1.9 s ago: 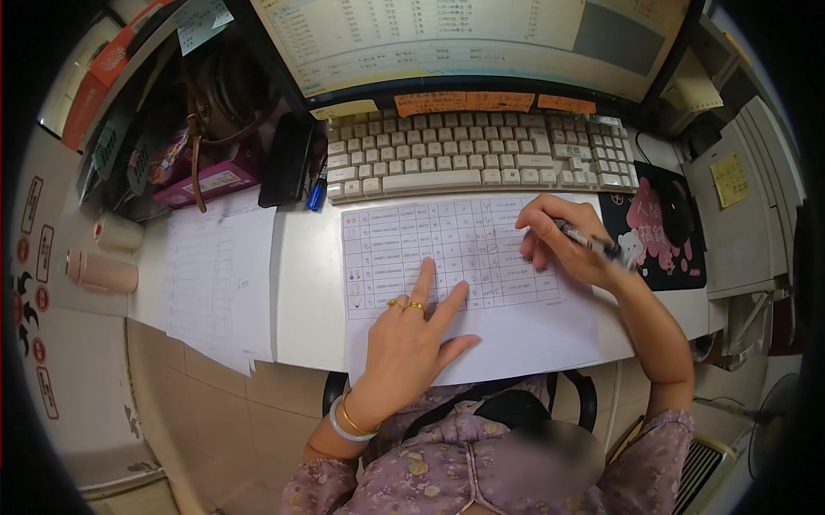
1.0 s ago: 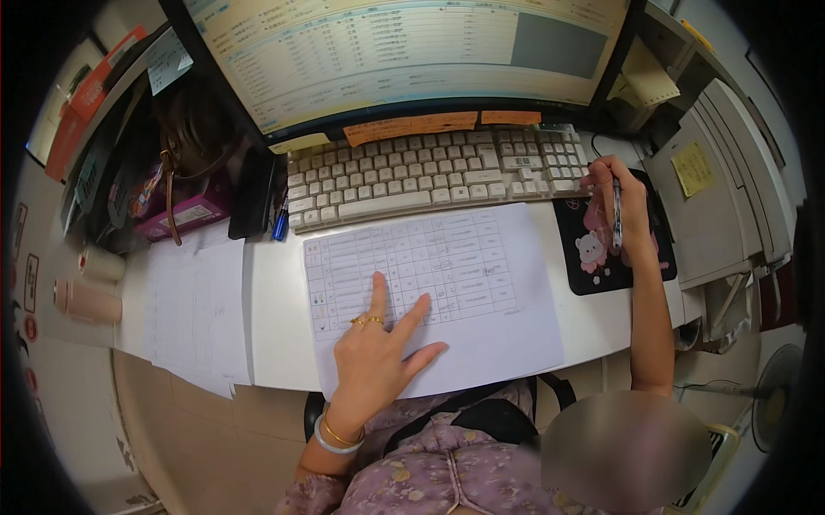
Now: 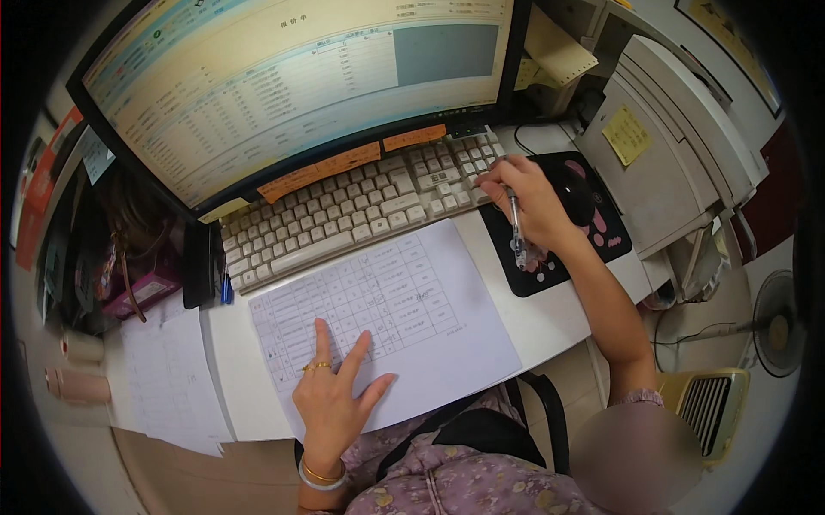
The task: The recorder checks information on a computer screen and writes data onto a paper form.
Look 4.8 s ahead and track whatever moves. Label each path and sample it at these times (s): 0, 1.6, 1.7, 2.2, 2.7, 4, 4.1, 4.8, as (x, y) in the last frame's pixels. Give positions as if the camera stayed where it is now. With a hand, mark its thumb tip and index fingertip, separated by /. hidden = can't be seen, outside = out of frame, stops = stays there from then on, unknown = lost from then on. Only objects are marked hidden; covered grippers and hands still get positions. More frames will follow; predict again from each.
black and clear pen: (514, 225) (491, 239) (490, 239) (488, 241) (491, 243) (494, 248) (491, 248) (495, 241)
right hand: (483, 186)/(490, 185) (460, 221)/(459, 200) (461, 220)/(459, 200) (459, 215)/(457, 196) (461, 215)/(460, 198) (464, 222)/(462, 207) (459, 222)/(458, 207) (463, 218)/(471, 210)

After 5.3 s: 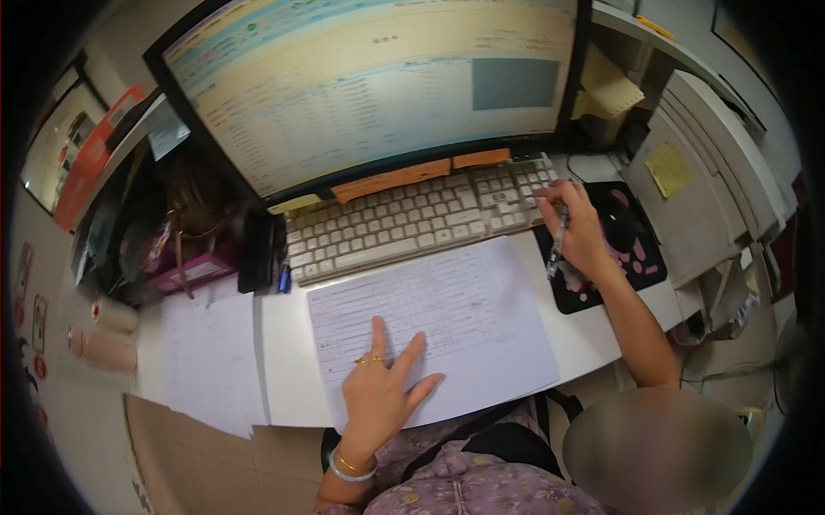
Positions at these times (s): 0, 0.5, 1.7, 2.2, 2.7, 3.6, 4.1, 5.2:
black and clear pen: (558, 238) (543, 236) (542, 262) (542, 263) (546, 265) (543, 243) (538, 259) (545, 264)
left hand: (430, 379)/(415, 340) (423, 382)/(409, 342) (435, 377)/(419, 337) (434, 377)/(419, 338) (438, 378)/(423, 339) (425, 380)/(409, 339) (422, 412)/(412, 367) (395, 427)/(408, 385)
right hand: (536, 207)/(543, 202) (524, 206)/(532, 201) (517, 231)/(526, 222) (517, 230)/(524, 221) (521, 230)/(526, 223) (521, 211)/(526, 202) (510, 231)/(517, 218) (516, 226)/(521, 212)

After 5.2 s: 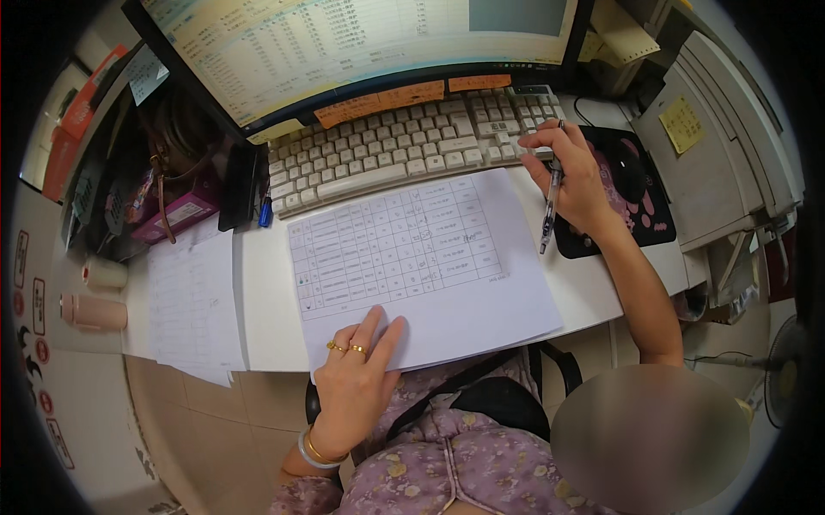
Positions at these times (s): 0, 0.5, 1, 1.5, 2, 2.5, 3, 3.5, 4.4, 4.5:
black and clear pen: (552, 203) (552, 212) (541, 237) (544, 226) (565, 207) (561, 201) (565, 195) (566, 191) (576, 177) (591, 166)
paper form with short table: (420, 270) (420, 270) (420, 271) (397, 291) (201, 309) stops
left hand: (381, 373)/(395, 325) (384, 375)/(405, 321) (368, 361)/(399, 321) (308, 339)/(320, 329) (167, 374)/(168, 346) (178, 379)/(170, 344) (363, 381)/(354, 360) (385, 375)/(385, 364) (431, 387)/(443, 368) (432, 385)/(444, 368)
right hand: (522, 160)/(528, 145) (519, 170)/(522, 155) (502, 211)/(504, 197) (505, 202)/(509, 189) (526, 174)/(529, 164) (525, 166)/(528, 155) (533, 162)/(539, 156) (535, 158)/(539, 147) (545, 139)/(549, 130) (558, 129)/(560, 123)

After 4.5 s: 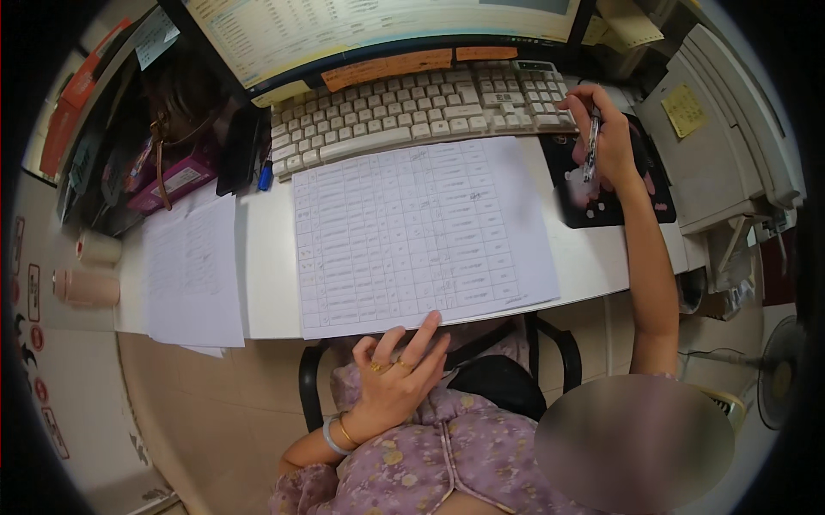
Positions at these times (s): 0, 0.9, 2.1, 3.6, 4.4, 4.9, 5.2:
black and clear pen: (592, 143) (534, 168) (559, 163) (576, 148) (577, 142) (549, 157) (546, 165)
left hand: (429, 358)/(442, 340) (429, 353)/(435, 347) (436, 355)/(440, 347) (433, 375)/(435, 355) (425, 378)/(424, 356) stops
right hand: (559, 106)/(562, 101) (509, 135)/(511, 121) (534, 128)/(540, 119) (552, 109)/(557, 103) (566, 116)/(569, 108) (538, 125)/(535, 113) (533, 134)/(527, 121)

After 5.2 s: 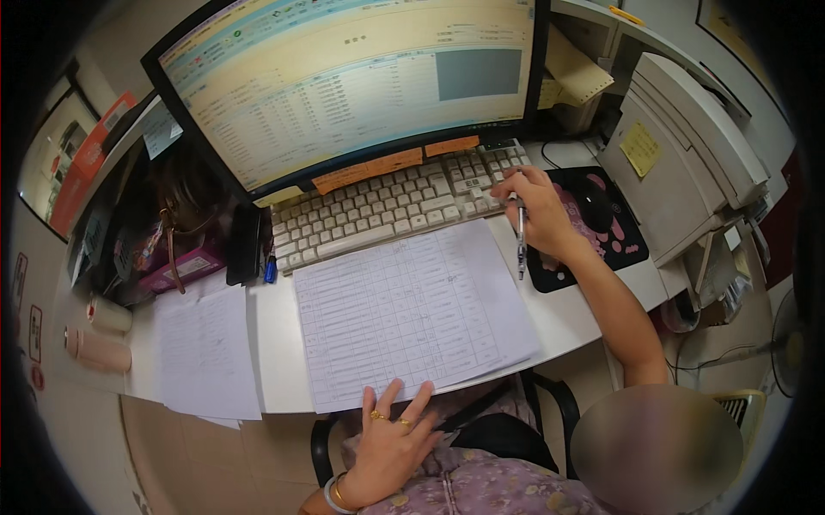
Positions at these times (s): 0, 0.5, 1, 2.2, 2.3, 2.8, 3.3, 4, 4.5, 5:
black and clear pen: (521, 234) (531, 235) (531, 236) (532, 236) (532, 235) (532, 238) (532, 231) (536, 231) stops
left hand: (432, 437)/(427, 419) (441, 437)/(432, 422) (439, 437)/(433, 419) (445, 442)/(442, 411) (445, 441)/(443, 409) (446, 442)/(452, 396) (438, 439)/(448, 395) stops
right hand: (506, 207)/(499, 197) (515, 209)/(511, 200) (511, 207)/(506, 199) (513, 210)/(509, 203) (513, 210)/(508, 202) (514, 206)/(509, 199) (513, 202)/(512, 194) (515, 201)/(511, 192) (522, 199)/(517, 192) (521, 199)/(516, 192)

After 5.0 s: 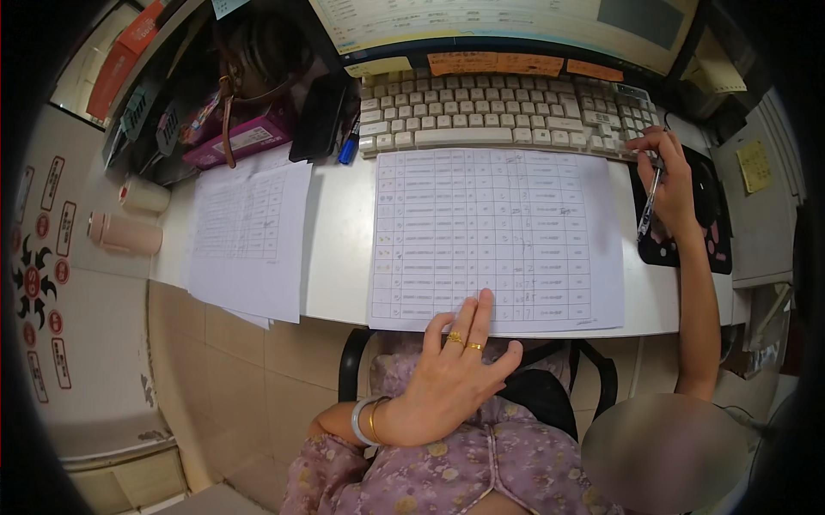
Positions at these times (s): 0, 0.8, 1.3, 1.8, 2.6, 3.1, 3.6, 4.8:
black and clear pen: (651, 196) (664, 185) (630, 172) (647, 177) (640, 197) stops
left hand: (490, 386)/(511, 344) (484, 379)/(491, 349) (480, 375)/(478, 352) (480, 375)/(477, 349) (487, 373)/(482, 350) (493, 372)/(487, 349) (490, 373)/(486, 351) (485, 369)/(510, 310)
right hand: (639, 156)/(636, 147) (654, 146)/(651, 134) (627, 145)/(628, 131) (648, 146)/(648, 138) (631, 156)/(627, 144) (629, 161)/(629, 152) (631, 157)/(631, 150) (635, 154)/(634, 145)

